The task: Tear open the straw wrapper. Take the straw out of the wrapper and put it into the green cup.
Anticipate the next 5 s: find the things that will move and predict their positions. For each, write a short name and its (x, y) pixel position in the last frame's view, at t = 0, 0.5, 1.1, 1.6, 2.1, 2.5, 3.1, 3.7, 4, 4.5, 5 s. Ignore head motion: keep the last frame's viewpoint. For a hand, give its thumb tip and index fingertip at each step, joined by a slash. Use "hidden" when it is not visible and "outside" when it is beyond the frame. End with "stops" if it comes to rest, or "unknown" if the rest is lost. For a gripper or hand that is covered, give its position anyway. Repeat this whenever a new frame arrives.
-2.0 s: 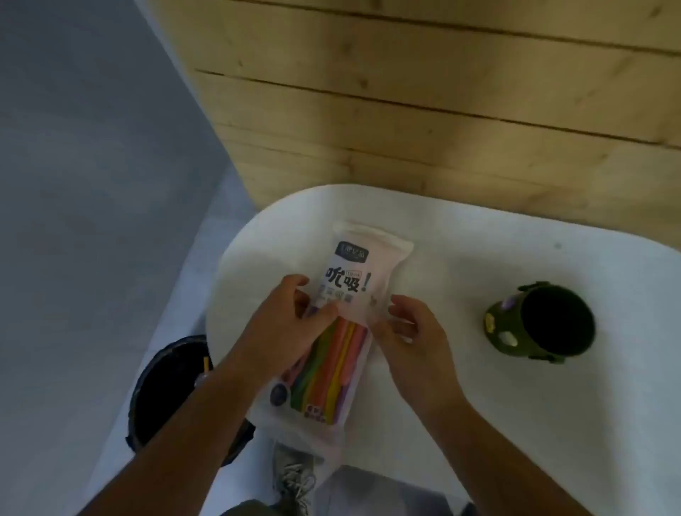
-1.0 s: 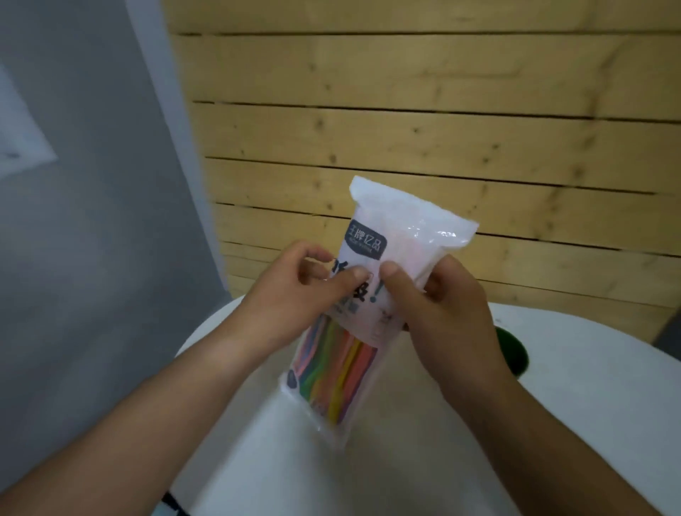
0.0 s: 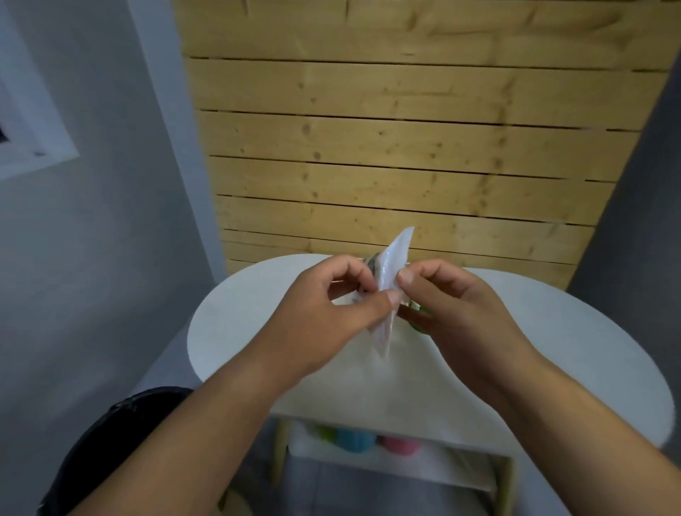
white plastic straw packet: (387, 285) (379, 289) (375, 285) (374, 291) (386, 293) (362, 288) (341, 217) (311, 250) (302, 256) (294, 258) (279, 260)
bunch of pink, blue, green and red straws: hidden hidden hidden hidden hidden hidden hidden (441, 278) (429, 271) (424, 271) (417, 257)
left hand: (396, 291)/(378, 295) (382, 292)/(370, 298) (383, 291)/(385, 294) (342, 275)/(349, 282) (370, 276)/(367, 285) (337, 273)/(393, 292) (391, 229)/(383, 223) (374, 264)/(378, 253) (360, 270)/(367, 255) (353, 271)/(360, 254) (335, 263)/(340, 246)
right hand: (402, 275)/(394, 282) (393, 284)/(381, 285) (387, 286)/(379, 300) (400, 286)/(400, 301) (413, 267)/(407, 271) (428, 271)/(418, 267) (465, 272)/(426, 275) (443, 265)/(429, 272) (436, 268)/(430, 272) (434, 268)/(430, 267) (467, 243)/(453, 257)

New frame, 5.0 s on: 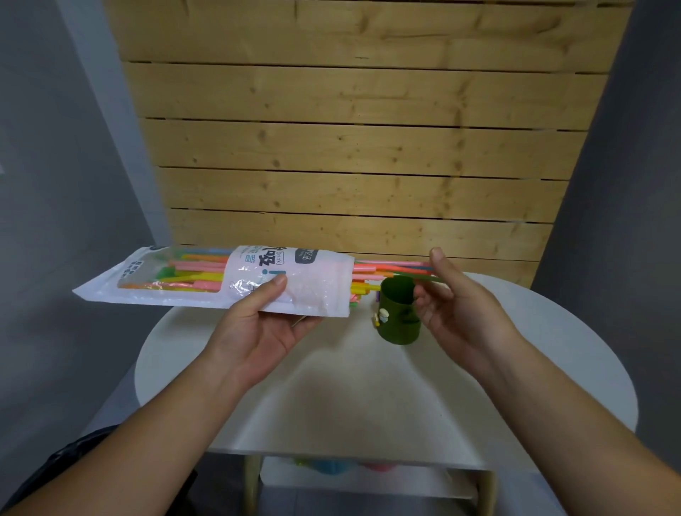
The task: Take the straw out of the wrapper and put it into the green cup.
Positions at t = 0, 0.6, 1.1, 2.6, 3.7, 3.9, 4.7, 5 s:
white plastic straw packet: (229, 280) (233, 283) (216, 292) (262, 286) (251, 285) (251, 288) (256, 294) (242, 295)
bunch of pink, blue, green and red straws: (378, 268) (394, 268) (439, 270) (472, 278) stops
left hand: (291, 279)/(297, 260) (295, 283)/(302, 267) (280, 286)/(284, 274) (326, 298)/(332, 276) (313, 291)/(320, 270) (310, 284)/(320, 273) (319, 281)/(311, 275) (307, 279)/(295, 277)
right hand: (427, 251)/(415, 265) (426, 256)/(415, 263) (490, 260)/(483, 266) (401, 287)/(396, 296) (410, 271)/(400, 279) (410, 273)/(399, 281) (398, 280)/(386, 289) (414, 274)/(400, 282)

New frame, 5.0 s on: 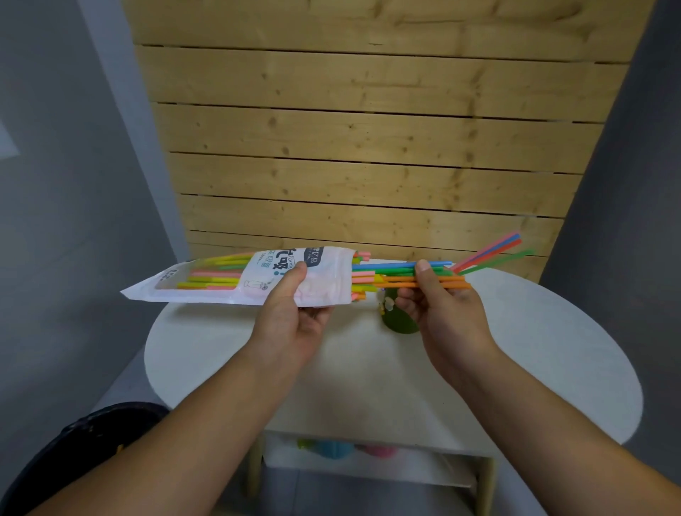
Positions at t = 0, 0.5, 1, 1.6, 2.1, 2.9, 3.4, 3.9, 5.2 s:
white plastic straw packet: (250, 278) (228, 283) (219, 289) (253, 284) (253, 284) (256, 284) (264, 283) (281, 273) (236, 283)
bunch of blue, green and orange straws: (399, 273) (416, 274) (476, 272) (515, 263) (525, 263) (481, 261) (459, 245) stops
bunch of pink straws: hidden hidden hidden hidden hidden hidden hidden (406, 283) (437, 259)
left hand: (315, 264)/(302, 262) (291, 266)/(283, 267) (284, 268)/(279, 268) (316, 276)/(306, 270) (317, 278)/(309, 273) (319, 278)/(310, 272) (325, 276)/(314, 269) (341, 275)/(333, 263) (298, 266)/(292, 263)
right hand: (421, 261)/(407, 269) (456, 258)/(441, 267) (531, 256)/(520, 265) (562, 230)/(546, 248) (578, 228)/(559, 245) (508, 228)/(501, 245) (458, 245)/(490, 243) (406, 275)/(398, 281) (476, 249)/(469, 252)

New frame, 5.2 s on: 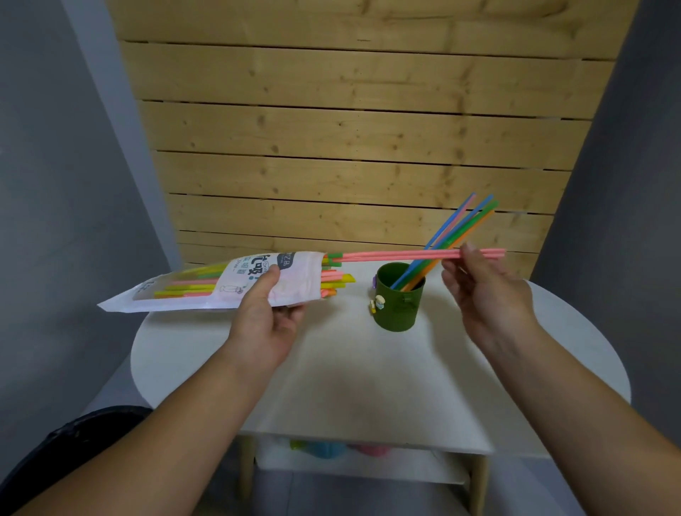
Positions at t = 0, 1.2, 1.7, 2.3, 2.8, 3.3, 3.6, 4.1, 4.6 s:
white plastic straw packet: (223, 283) (246, 275) (245, 275) (234, 275) (244, 279) (222, 284) (224, 285) (240, 285) (244, 283)
bunch of pink straws: (421, 255) (461, 254) stops
bunch of yellow and pink straws: hidden hidden (363, 292) (375, 283) (377, 283) (419, 266) (480, 252) (451, 260) (458, 255)
left hand: (287, 265)/(281, 262) (309, 266)/(297, 258) (312, 268)/(300, 259) (301, 264)/(293, 257) (309, 269)/(297, 264) (289, 268)/(280, 265) (295, 273)/(285, 269) (304, 276)/(293, 271) (309, 275)/(297, 267)
right hand: (465, 246)/(458, 248) (414, 275)/(411, 300) (365, 286)/(364, 287) (407, 272)/(403, 275) (379, 269)/(371, 275) (454, 249)/(441, 256) (515, 231)/(501, 240) (445, 246)/(443, 254) (434, 261)/(463, 267)

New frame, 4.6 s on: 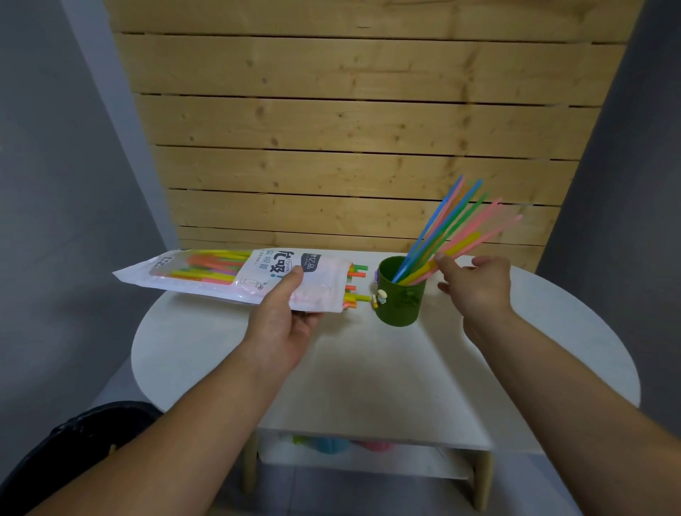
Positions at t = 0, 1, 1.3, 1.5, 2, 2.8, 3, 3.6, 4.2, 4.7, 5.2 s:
white plastic straw packet: (243, 278) (264, 270) (263, 270) (264, 270) (252, 276) (251, 278) (250, 279) (240, 279) (230, 278) (226, 276) (221, 280)
bunch of green and yellow straws: hidden (379, 281) (380, 280) (378, 285) (383, 273) (384, 274) (381, 274) (382, 274) (384, 268) (383, 264) (405, 260)
left hand: (308, 269)/(297, 262) (329, 270)/(317, 257) (328, 269)/(318, 257) (329, 270)/(319, 257) (316, 269)/(305, 259) (314, 265)/(303, 259) (313, 267)/(299, 262) (310, 270)/(299, 262) (300, 266)/(288, 260) (296, 264)/(286, 258) (289, 265)/(279, 260)
right hand: (437, 254)/(466, 260) (380, 266)/(379, 275) (382, 271)/(381, 277) (376, 278)/(375, 277) (404, 272)/(408, 266) (393, 272)/(391, 269) (395, 275)/(393, 267) (403, 280)/(400, 269) (423, 262)/(424, 254) (396, 265)/(388, 266) (433, 239)/(421, 244)

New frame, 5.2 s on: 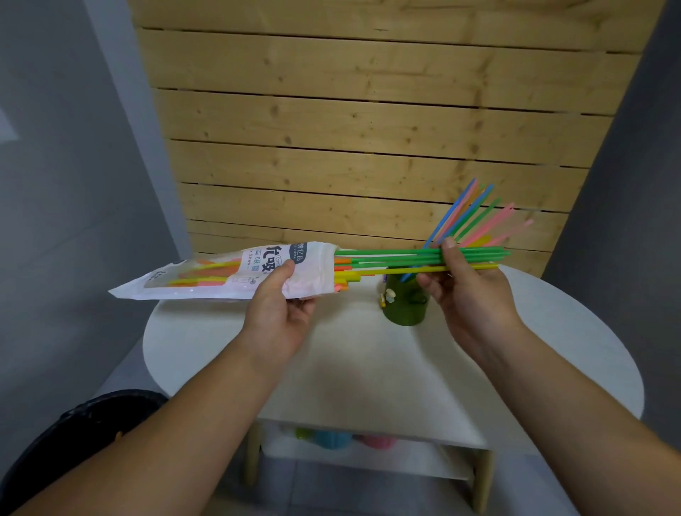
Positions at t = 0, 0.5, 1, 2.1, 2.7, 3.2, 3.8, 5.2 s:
white plastic straw packet: (234, 273) (220, 277) (231, 275) (252, 269) (269, 266) (258, 268) (263, 267) (254, 267)
bunch of green and yellow straws: (417, 260) (474, 251) (496, 252) (484, 247) stops
bunch of mostly orange straws: hidden hidden hidden hidden (381, 286) (389, 276) (388, 281) (399, 273)
left hand: (302, 261)/(291, 255) (291, 264)/(279, 259) (300, 267)/(294, 262) (317, 263)/(305, 252) (334, 270)/(325, 257) (325, 265)/(311, 254) (328, 267)/(314, 256) (320, 262)/(309, 253)
right hand: (445, 240)/(433, 244) (521, 225)/(506, 228) (514, 223)/(503, 235) (441, 271)/(433, 292) (378, 280)/(379, 276) (408, 280)/(409, 273) (403, 281)/(403, 277) (400, 255)/(390, 272)

